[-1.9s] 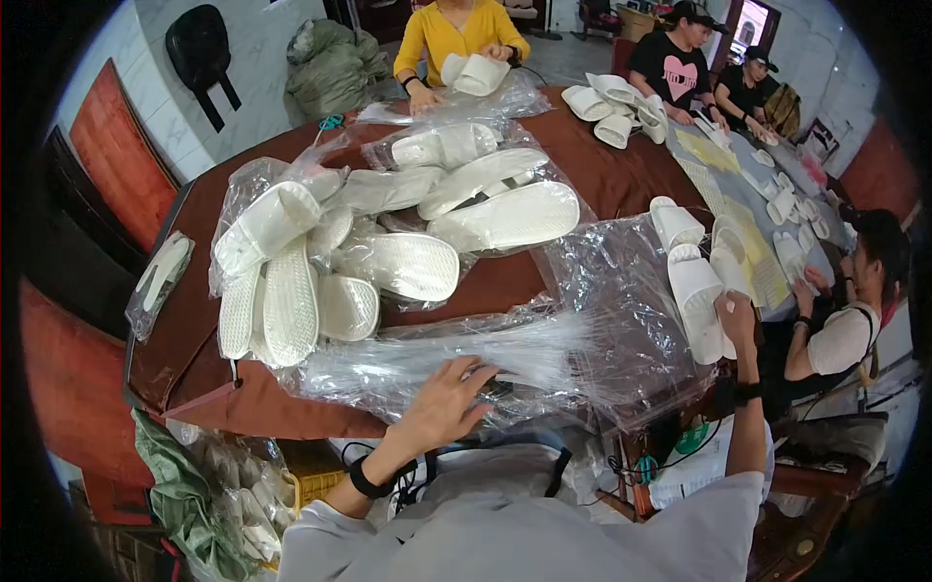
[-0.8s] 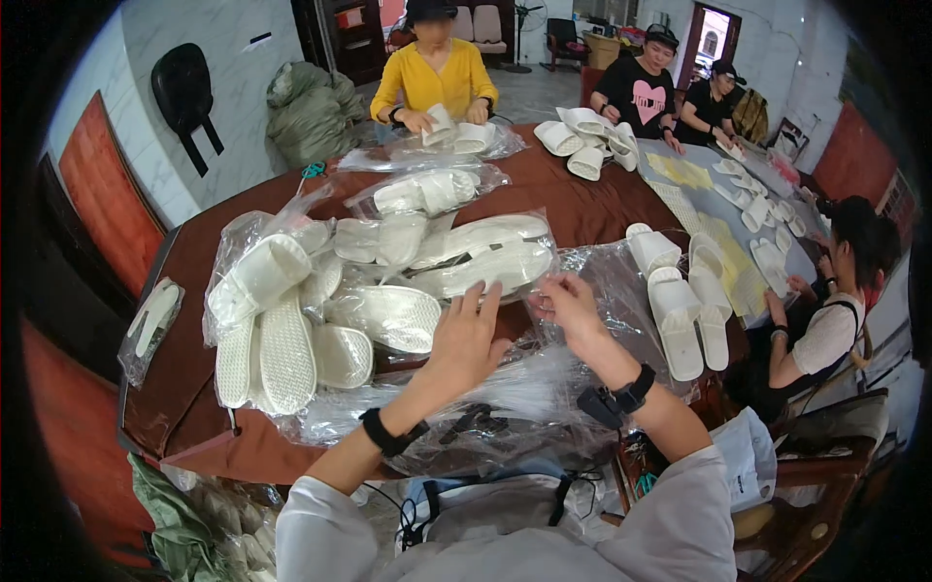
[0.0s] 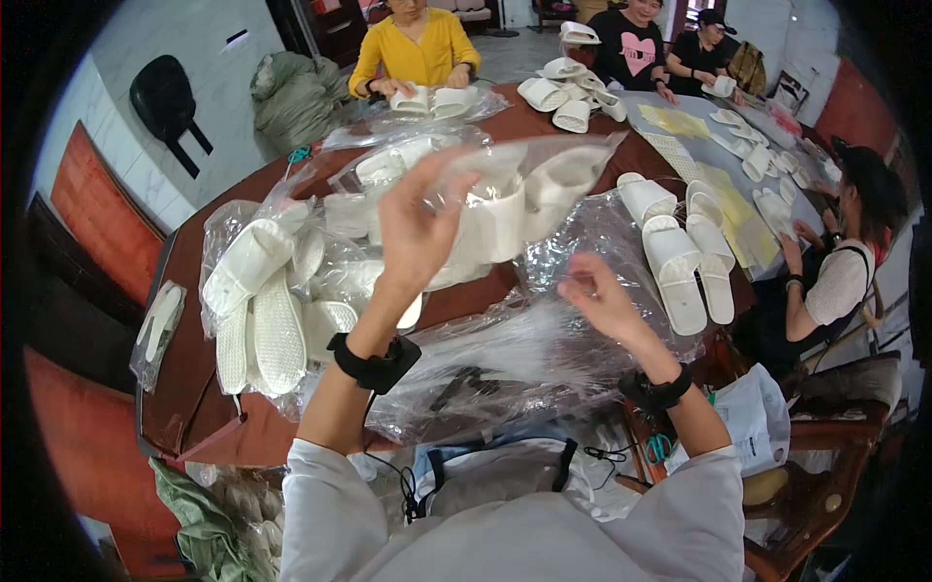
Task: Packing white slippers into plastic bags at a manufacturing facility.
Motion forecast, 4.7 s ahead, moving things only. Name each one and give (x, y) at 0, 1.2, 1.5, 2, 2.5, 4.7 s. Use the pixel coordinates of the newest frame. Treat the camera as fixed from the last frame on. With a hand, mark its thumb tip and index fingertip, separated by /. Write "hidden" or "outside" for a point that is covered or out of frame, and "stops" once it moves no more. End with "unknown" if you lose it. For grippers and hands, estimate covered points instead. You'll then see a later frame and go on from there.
white slide slipper: (481, 226) (363, 288) (380, 326) stops
white slide slipper: (561, 182) (409, 186) (365, 195) (458, 272) stops
clear plastic bag: (517, 189) (397, 145) (351, 139) (245, 180) (375, 348) (453, 375)
left hand: (465, 181)/(468, 154) (266, 91)/(283, 79) (206, 86)/(221, 71) (43, 238)/(45, 212) (233, 297)/(241, 282) (338, 330)/(332, 338)
right hand: (562, 290)/(572, 261) (498, 311)/(493, 285) (470, 307)/(467, 280) (501, 307)/(496, 288) (556, 410)/(542, 379) (583, 429)/(592, 411)

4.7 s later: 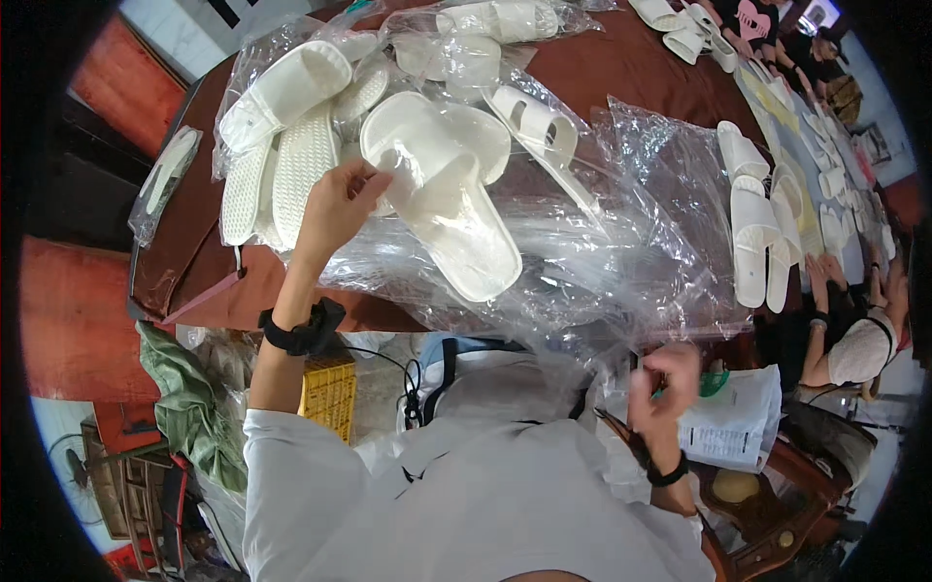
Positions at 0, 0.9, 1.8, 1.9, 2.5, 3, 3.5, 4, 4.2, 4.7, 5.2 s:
white slide slipper: (440, 196) (440, 196) (440, 196) (440, 196) (440, 196) (440, 196) (448, 188) (437, 216) (455, 238) stops
white slide slipper: (546, 145) (546, 145) (546, 145) (546, 145) (546, 145) (546, 145) (546, 145) (564, 168) (564, 223) (572, 218) (561, 219)
clear plastic bag: (517, 262) (626, 216) (641, 216) (639, 214) (663, 222) (662, 214) (674, 222) stops
white slide slipper: (753, 237) (753, 237) (757, 237) (756, 235) (767, 223) (743, 230) stops
left hand: (388, 177)/(376, 187) (556, 101)/(538, 89) (661, 263)/(675, 211) (662, 262)/(676, 210) (697, 251)/(702, 207) (696, 301)/(707, 262) (436, 187)/(414, 118) (433, 223)/(420, 146) (453, 251)/(452, 179) (511, 258)/(525, 236) (512, 257)/(525, 248)
right hand: (643, 369)/(661, 353) (599, 398)/(606, 395) (740, 287)/(766, 281) (740, 285)/(767, 279) (765, 277)/(779, 271) (737, 293)/(765, 272) (632, 251)/(639, 225) (583, 270)/(586, 240) (572, 324)/(572, 293) (571, 287)/(581, 274) (561, 255)/(572, 249)

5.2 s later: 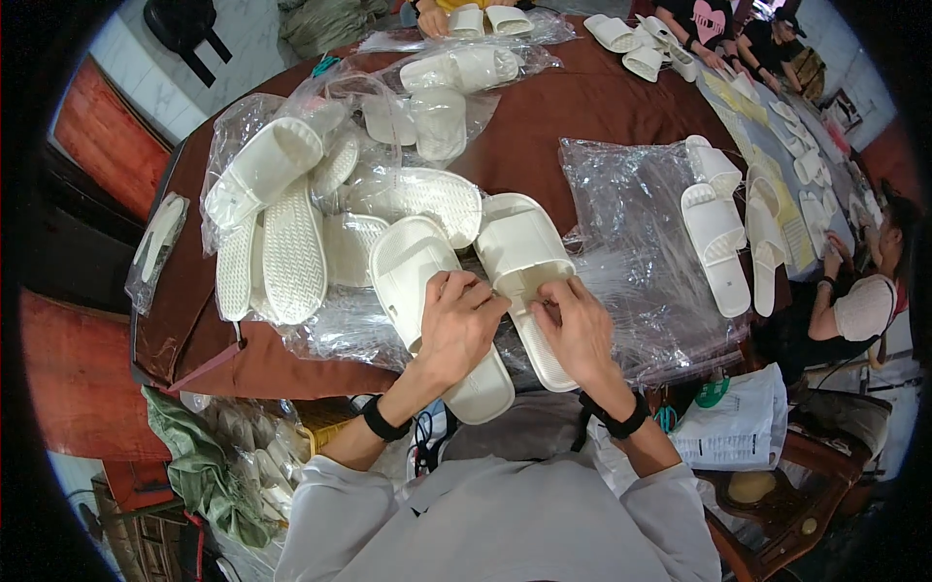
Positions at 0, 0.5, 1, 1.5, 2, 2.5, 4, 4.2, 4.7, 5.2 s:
white slide slipper: (434, 313) (434, 312) (444, 316) (457, 306) (504, 324) (613, 369) (743, 254) stops
white slide slipper: (529, 284) (530, 281) (538, 278) (535, 265) (579, 276) (700, 321) (780, 268) stops
white quilted slide slipper: (264, 172) (264, 172) (264, 172) (264, 172) (264, 172) (264, 172) (264, 172) (264, 172) (269, 168) (290, 130)
clear plastic bag: (259, 163) (259, 163) (259, 163) (259, 163) (259, 163) (259, 163) (259, 163) (259, 163) (264, 161) (291, 103)
left hand: (493, 314)/(504, 304) (500, 320)/(509, 307) (450, 322)/(415, 249) (459, 301)/(419, 239) (517, 334)/(492, 239) (596, 389)/(572, 293) (516, 300)/(507, 242) (429, 232)/(404, 190) (267, 146)/(202, 129) (246, 45)/(242, 47)
right hand: (540, 305)/(550, 297) (543, 304)/(552, 297) (490, 300)/(503, 271) (496, 273)/(502, 271) (535, 332)/(555, 323) (660, 397)/(680, 379) (636, 319)/(635, 302) (545, 345)/(540, 333) (535, 350)/(531, 338) (538, 350)/(531, 337)

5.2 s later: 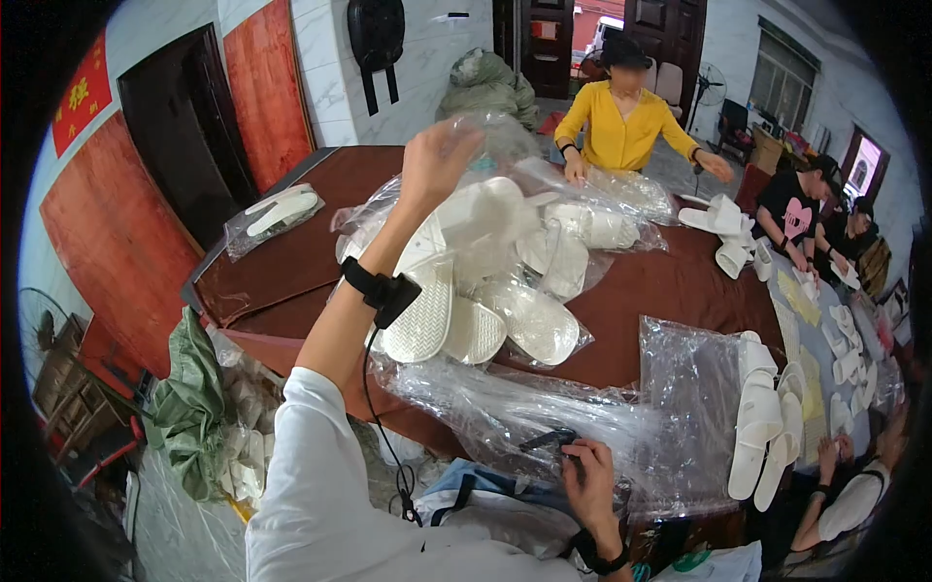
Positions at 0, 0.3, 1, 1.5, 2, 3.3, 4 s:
white quilted slide slipper: (473, 218) (594, 284) (584, 289) (550, 323) stops
white quilted slide slipper: hidden (514, 314) (530, 329) (516, 349) stops
clear plastic bag: (478, 196) (593, 245) (600, 215) (516, 231) (548, 347) (576, 431) (591, 431)
left hand: (479, 138)/(471, 135) (575, 126)/(576, 131) (539, 65)/(554, 74) (365, 7)/(398, 6) (436, 242)/(453, 247) (539, 358)/(531, 360) (546, 362)/(544, 371)
right hand: (571, 462)/(571, 450) (579, 453)/(587, 434) (600, 412)/(627, 382) (600, 428)/(647, 381) (621, 498)/(628, 477) (693, 394)/(686, 394) (693, 418)/(685, 432)

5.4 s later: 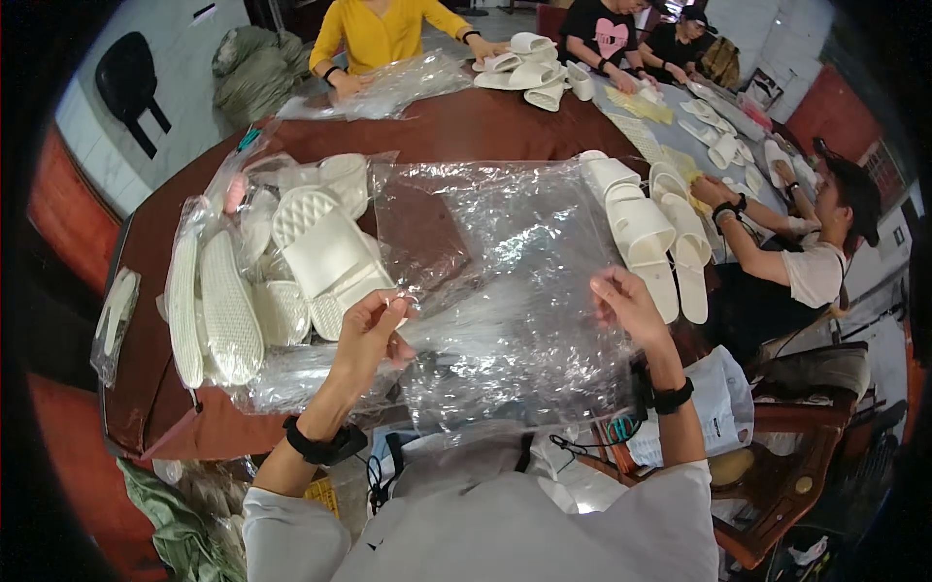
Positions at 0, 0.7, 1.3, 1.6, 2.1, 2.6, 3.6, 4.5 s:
white quilted slide slipper: (332, 255) (332, 255) (332, 255) (332, 255) (332, 255) (363, 248) (457, 344) (451, 330)
white quilted slide slipper: (323, 303) (323, 303) (323, 303) (323, 303) (323, 303) (336, 290) (390, 337) (397, 339)
clear plastic bag: (502, 291) (550, 270) (561, 270) (537, 273) stops
left hand: (400, 302)/(409, 302) (462, 254)/(467, 256) (525, 286)/(513, 267) (454, 323)/(446, 282) (308, 292)/(297, 271) (335, 275)/(312, 263) (417, 360)/(422, 346) (422, 380)/(423, 365)
right hand: (596, 283)/(592, 287) (641, 241)/(645, 255) (639, 259)/(641, 268) (639, 270)/(641, 263) (439, 347)/(439, 315) (404, 302)/(410, 286) (510, 374)/(514, 360) (459, 382)/(464, 374)

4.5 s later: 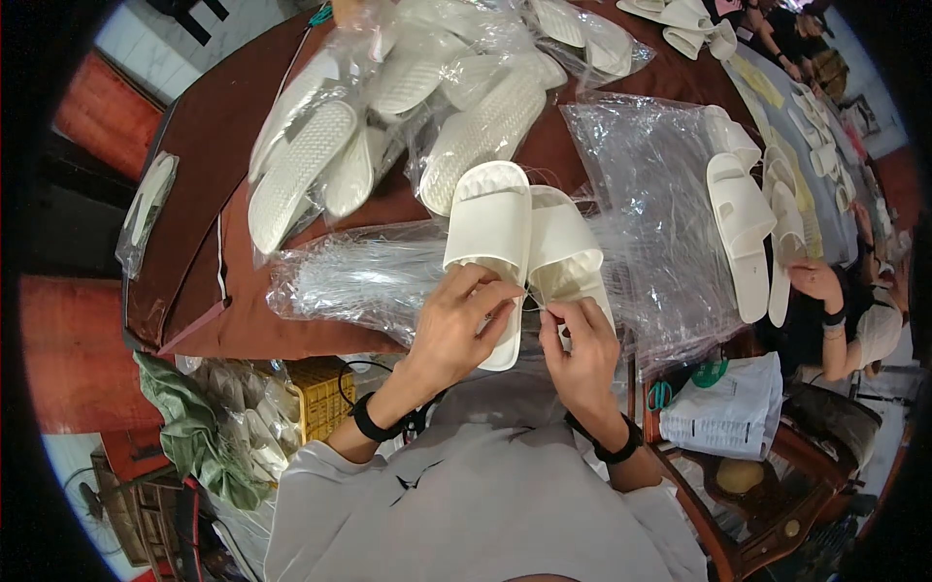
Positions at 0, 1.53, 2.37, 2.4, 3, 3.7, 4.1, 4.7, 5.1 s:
white quilted slide slipper: (566, 262) (565, 259) (574, 267) (574, 267) (572, 264) (571, 269) (576, 257) (727, 320) (793, 222)
white quilted slide slipper: (486, 255) (482, 253) (486, 249) (486, 249) (482, 258) (484, 260) (486, 266) (662, 291) (761, 230)
left hand: (508, 310)/(516, 293) (498, 309)/(509, 306) (553, 312)/(559, 301) (554, 313)/(558, 302) (548, 314)/(554, 308) (515, 311)/(531, 293) (443, 292)/(451, 280) (505, 302)/(518, 289) (514, 303)/(531, 292)
right hand: (547, 319)/(555, 312) (568, 288)/(581, 282) (583, 324)/(591, 316) (585, 324)/(592, 317) (574, 324)/(580, 313) (598, 311)/(601, 294) (524, 270)/(546, 268) (717, 301)/(708, 285) (789, 233)/(790, 247)

